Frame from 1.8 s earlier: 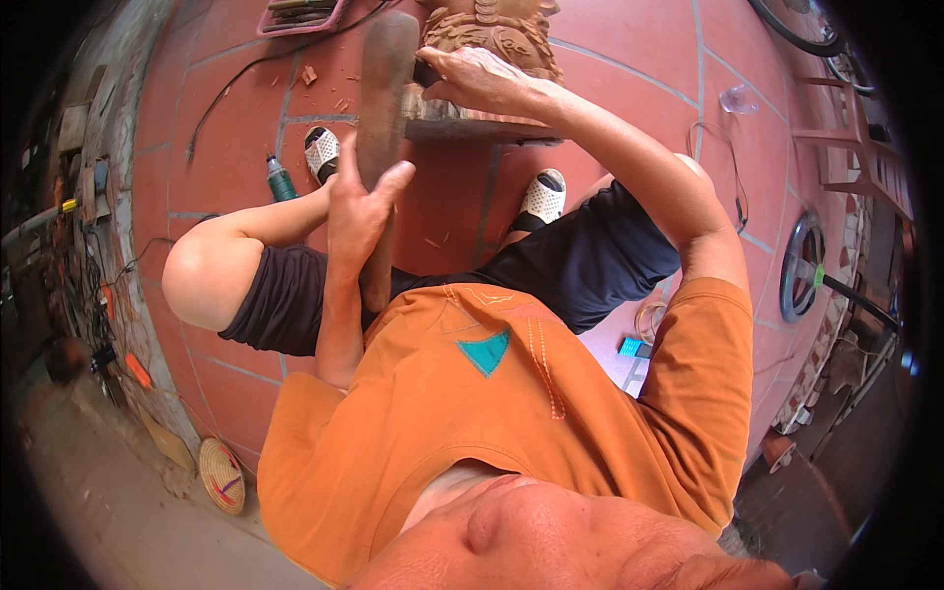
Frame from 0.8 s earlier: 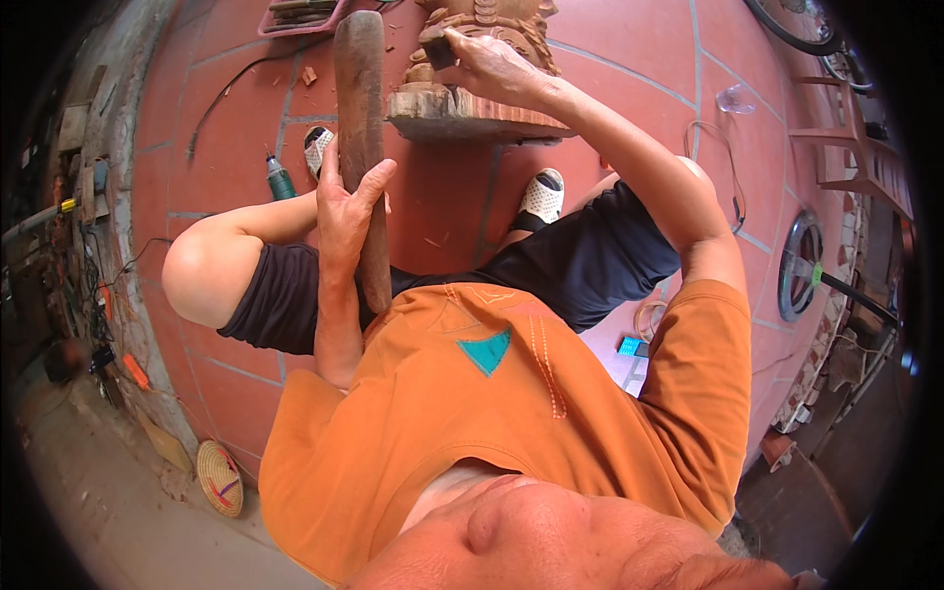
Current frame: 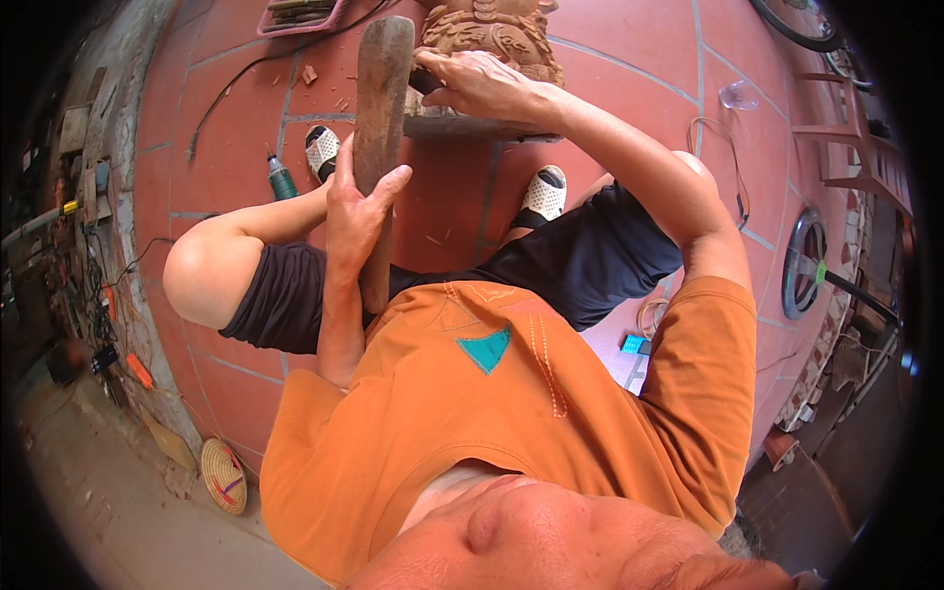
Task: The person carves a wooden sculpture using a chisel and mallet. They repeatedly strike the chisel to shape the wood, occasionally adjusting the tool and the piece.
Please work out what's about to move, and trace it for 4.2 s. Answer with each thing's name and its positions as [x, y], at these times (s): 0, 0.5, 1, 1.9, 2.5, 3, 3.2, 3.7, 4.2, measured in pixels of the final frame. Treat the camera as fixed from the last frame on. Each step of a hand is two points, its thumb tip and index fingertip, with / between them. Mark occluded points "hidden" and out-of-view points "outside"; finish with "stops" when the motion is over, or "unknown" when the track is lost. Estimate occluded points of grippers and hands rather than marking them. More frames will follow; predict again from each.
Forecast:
long wooden mallet: [378, 158] [376, 155] [365, 154] stops
dark-handled chisel: [429, 84] [429, 82] [423, 84] [449, 49] [441, 60] stops
left hand: [404, 166]/[376, 132] [398, 165]/[363, 128] stops
right hand: [429, 96]/[414, 61] [429, 96]/[414, 62] [429, 98]/[413, 64] [441, 64]/[453, 40] [437, 74]/[438, 48] stops

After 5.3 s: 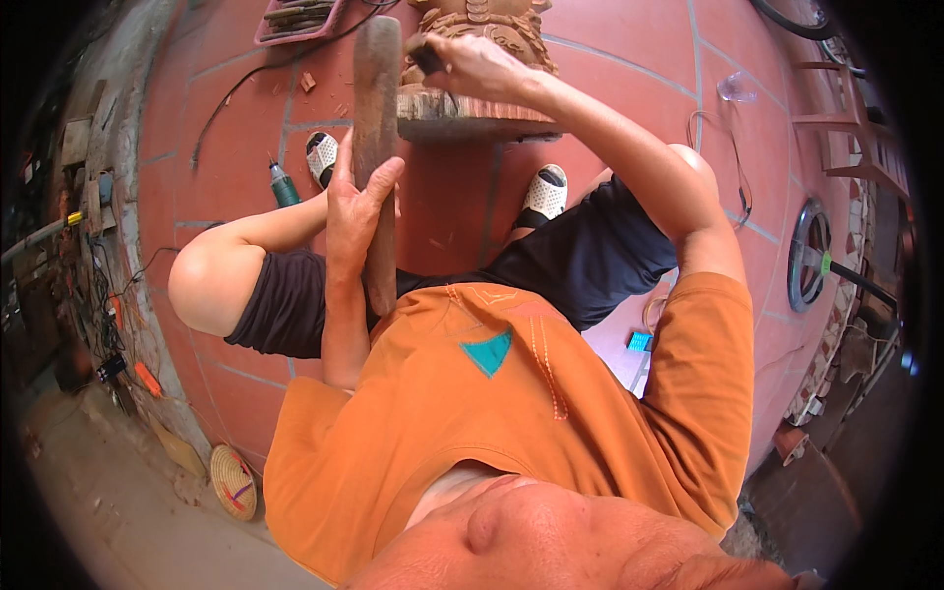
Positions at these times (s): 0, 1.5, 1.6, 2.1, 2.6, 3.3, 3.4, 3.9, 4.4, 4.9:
long wooden mallet: [375, 158] [368, 134] [355, 120] [328, 112] [363, 126] [374, 127] [375, 127] [238, 129] [388, 10] [424, 53]
dark-handled chisel: [432, 65] [430, 67] [429, 68] [425, 70] [455, 46] [462, 57] [466, 58] [476, 60] [484, 64] [495, 77]
left hand: [397, 155]/[371, 123] [398, 139]/[362, 104] [394, 124]/[352, 93] [372, 114]/[319, 84] [388, 130]/[356, 101] [398, 134]/[366, 101] [399, 133]/[368, 101] [272, 106]/[268, 56] [425, 35]/outside [433, 73]/[473, 3]
right hand: [426, 76]/[435, 50] [427, 81]/[426, 53] [427, 82]/[426, 56] [424, 83]/[419, 56] [442, 53]/[450, 34] [451, 67]/[459, 46] [455, 68]/[460, 44] [465, 71]/[470, 43] [470, 76]/[475, 57] [488, 78]/[490, 67]

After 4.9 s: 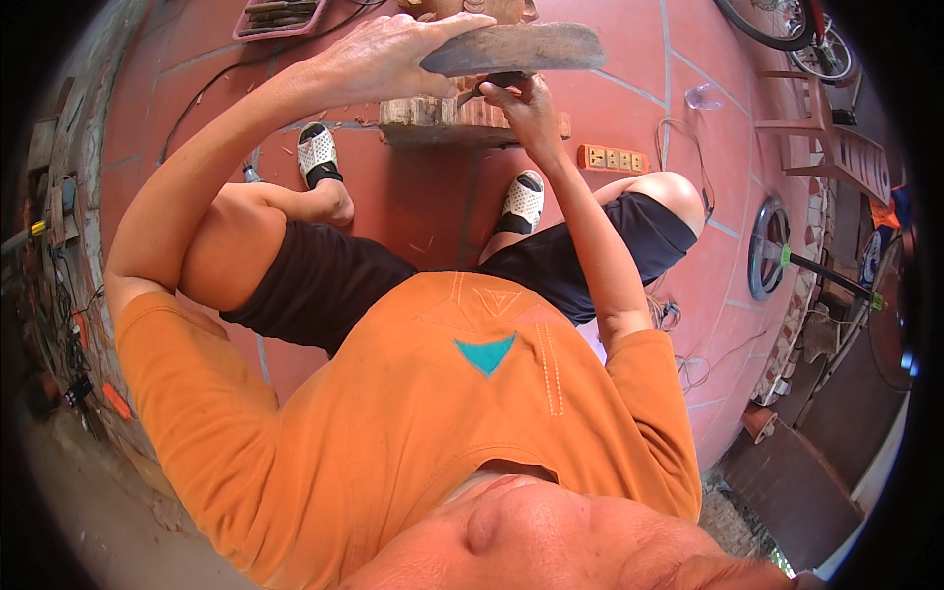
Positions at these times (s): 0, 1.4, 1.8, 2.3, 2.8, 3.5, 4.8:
long wooden mallet: [443, 59] [446, 52] [451, 64] [437, 50] [470, 45] [452, 67] [457, 78]
left hand: [447, 79]/[498, 17] [457, 75]/[502, 18] [468, 79]/[519, 30] [448, 69]/[495, 15] [493, 79]/outside [457, 78]/[514, 38] [477, 101]/[525, 44]

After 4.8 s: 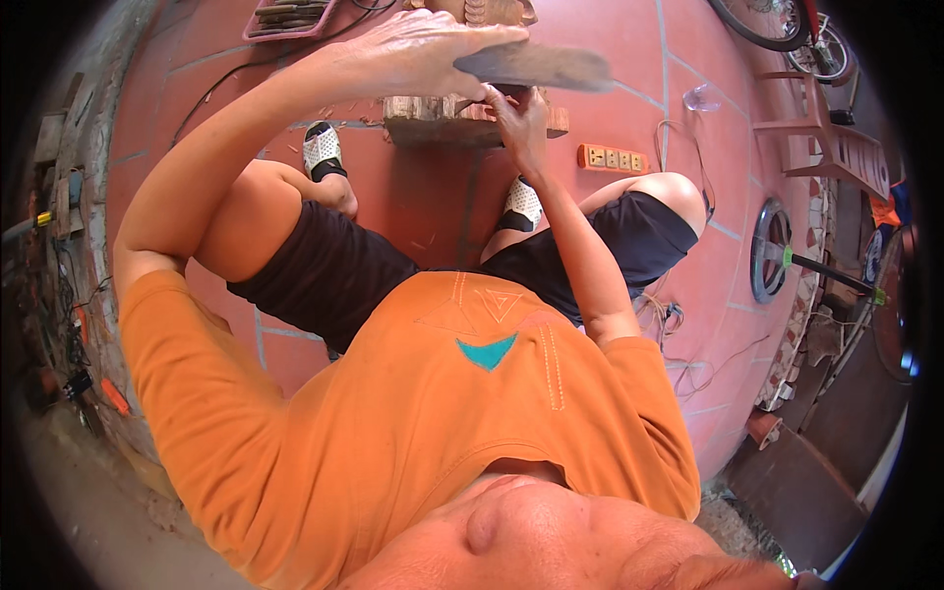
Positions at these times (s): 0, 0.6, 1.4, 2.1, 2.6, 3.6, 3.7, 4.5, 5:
long wooden mallet: [457, 63] [445, 53] [451, 74] [439, 53] [461, 44] [456, 38] [465, 38] [448, 67] [444, 41]
left hand: [476, 85]/[521, 32] [452, 63]/[503, 19] [473, 96]/[518, 46] [449, 71]/[492, 19] [490, 69]/outside [487, 69]/outside [494, 71]/outside [470, 74]/[520, 28] [474, 66]/[489, 1]
right hand: [486, 88]/[490, 84] [507, 82]/[506, 79] [495, 90]/[497, 84] [508, 84]/[504, 82] [482, 86]/[497, 82] [496, 81]/[500, 80] [491, 82]/[497, 81] [478, 82]/[491, 80] [494, 79]/[501, 75]

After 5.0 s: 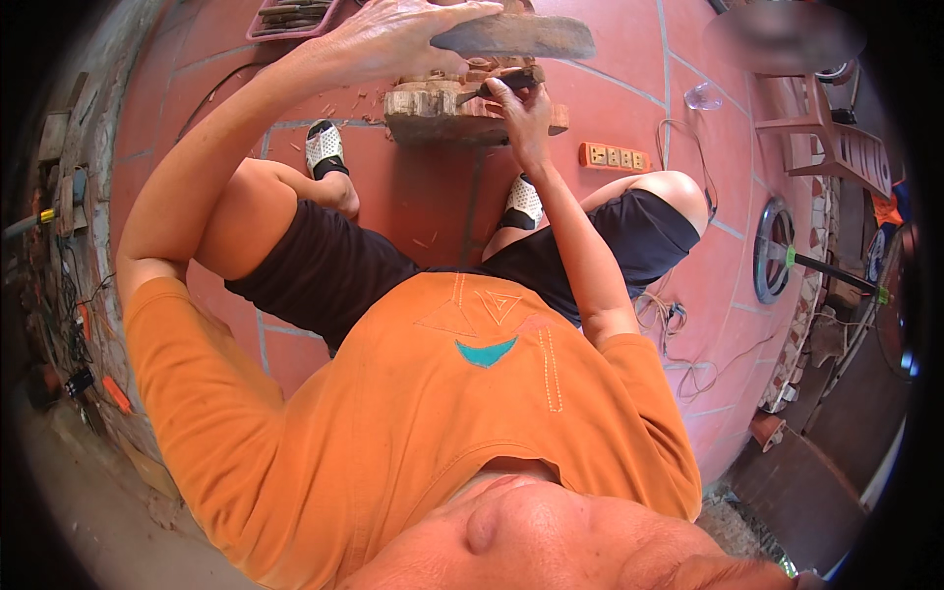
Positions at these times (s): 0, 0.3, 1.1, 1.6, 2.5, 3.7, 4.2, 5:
long wooden mallet: [441, 41] [453, 39] [457, 57] [444, 61] [452, 43] [446, 36] [439, 61] [427, 31]
left hand: [471, 65]/[485, 1] [477, 69]/outside [475, 78]/[520, 17] [462, 70]/[513, 24] [472, 71]/[499, 8] [471, 65]/outside [464, 77]/[506, 17] [457, 55]/outside
right hand: [493, 81]/[500, 77] [485, 81]/[498, 76] [471, 81]/[492, 77] [472, 80]/[490, 79] [478, 76]/[491, 74] [494, 77]/[501, 74] [474, 81]/[491, 78] [496, 80]/[501, 78]

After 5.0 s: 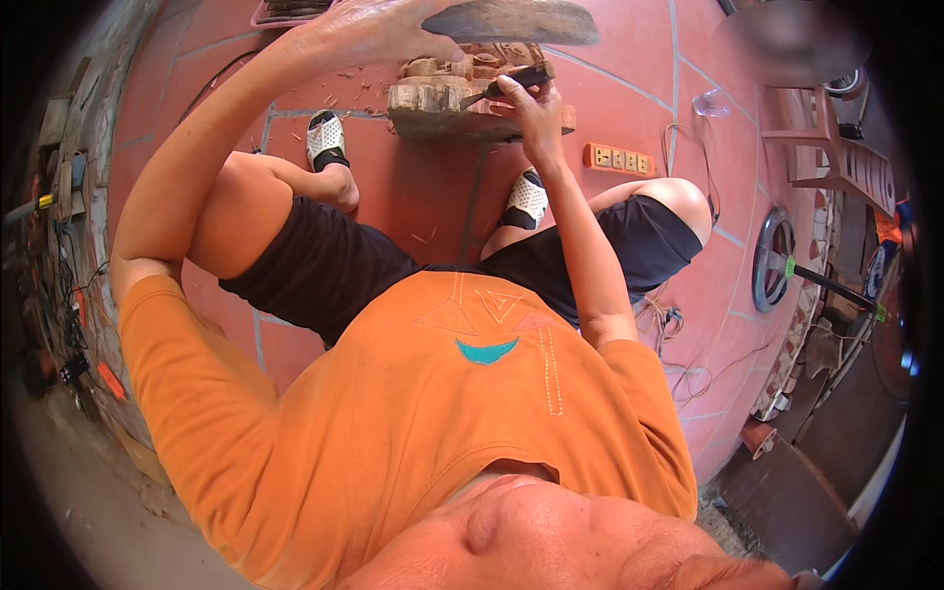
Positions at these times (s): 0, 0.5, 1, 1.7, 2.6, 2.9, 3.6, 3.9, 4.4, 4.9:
long wooden mallet: [437, 25] [427, 27] [442, 23] [452, 24] [438, 39] [426, 20] [434, 45] [453, 27] [369, 55] [375, 95]
dark-handled chisel: [507, 84] [502, 74] [493, 68] [496, 69] [494, 71] [504, 71] [489, 71] [497, 65] stops
left hand: [467, 52]/outside [440, 50]/outside [468, 51]/outside [481, 53]/outside [452, 65]/[479, 2] [446, 48]/outside [443, 62]/[476, 8] [484, 61]/outside [491, 25]/outside [388, 80]/[397, 75]
right hand: [504, 78]/[509, 75] [487, 73]/[503, 69] [474, 70]/[496, 65] [477, 70]/[497, 64] [479, 65]/[500, 60] [497, 64]/[505, 66] [470, 68]/[492, 64] [476, 67]/[496, 66] [497, 55]/[500, 57] [475, 65]/[501, 62]

